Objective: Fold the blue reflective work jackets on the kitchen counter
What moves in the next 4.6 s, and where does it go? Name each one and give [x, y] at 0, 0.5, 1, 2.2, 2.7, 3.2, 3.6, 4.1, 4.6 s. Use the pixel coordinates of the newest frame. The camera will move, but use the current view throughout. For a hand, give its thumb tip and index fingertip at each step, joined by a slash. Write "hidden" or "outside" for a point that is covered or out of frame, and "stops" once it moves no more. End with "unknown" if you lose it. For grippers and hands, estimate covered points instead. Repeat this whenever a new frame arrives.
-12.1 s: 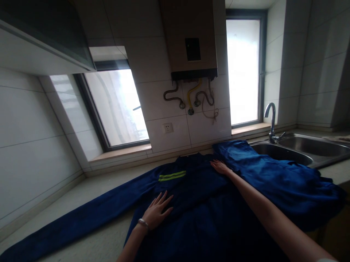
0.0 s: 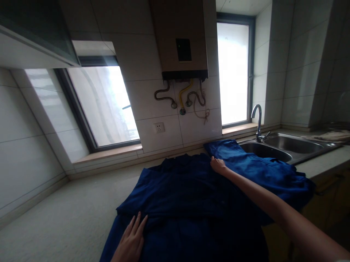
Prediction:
blue work jacket with reflective stripes: [186, 210] [188, 206] [189, 205] [188, 209] [186, 214] [187, 218] stops
left hand: [141, 235]/[147, 217] [139, 236]/[147, 217] [139, 236]/[147, 217] [141, 235]/[147, 217] [127, 253]/[137, 234] [122, 251]/[135, 236] [127, 250]/[143, 232] [120, 257]/[141, 233] [118, 258]/[140, 232]
right hand: [212, 163]/[214, 161] [204, 156]/[205, 155] [203, 152]/[205, 151] [213, 163]/[212, 160] [272, 243]/[271, 245] [248, 207]/[250, 213] [211, 187]/[213, 185] [210, 181]/[211, 178] [213, 179]/[214, 178]

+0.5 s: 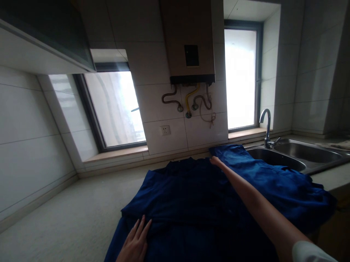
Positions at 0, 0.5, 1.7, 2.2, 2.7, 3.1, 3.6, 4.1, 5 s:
blue work jacket with reflective stripes: [192, 213] [193, 212] [193, 216] [191, 221] [192, 226] stops
left hand: [142, 240]/[151, 221] [143, 240]/[151, 221] [144, 240]/[151, 221] [130, 258]/[141, 239] [125, 255]/[139, 240] [130, 254]/[147, 237] [123, 261]/[145, 238] outside/[143, 237] [239, 203]/[237, 206]
right hand: [209, 161]/[211, 159] [209, 156]/[210, 155] [219, 169]/[218, 165] outside [258, 219]/[260, 226] [217, 194]/[219, 191] [216, 187]/[217, 184] [219, 185]/[220, 184] [231, 188]/[233, 187]

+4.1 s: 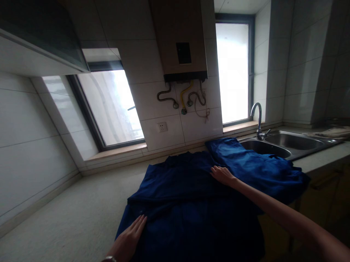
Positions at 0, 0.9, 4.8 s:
blue work jacket with reflective stripes: [188, 206] [187, 207] [175, 190]
left hand: [130, 238]/[147, 219] [228, 186]/[226, 189] [118, 168]/[117, 169]
right hand: [212, 173]/[214, 173] [223, 176]/[225, 175] [228, 148]/[226, 150]

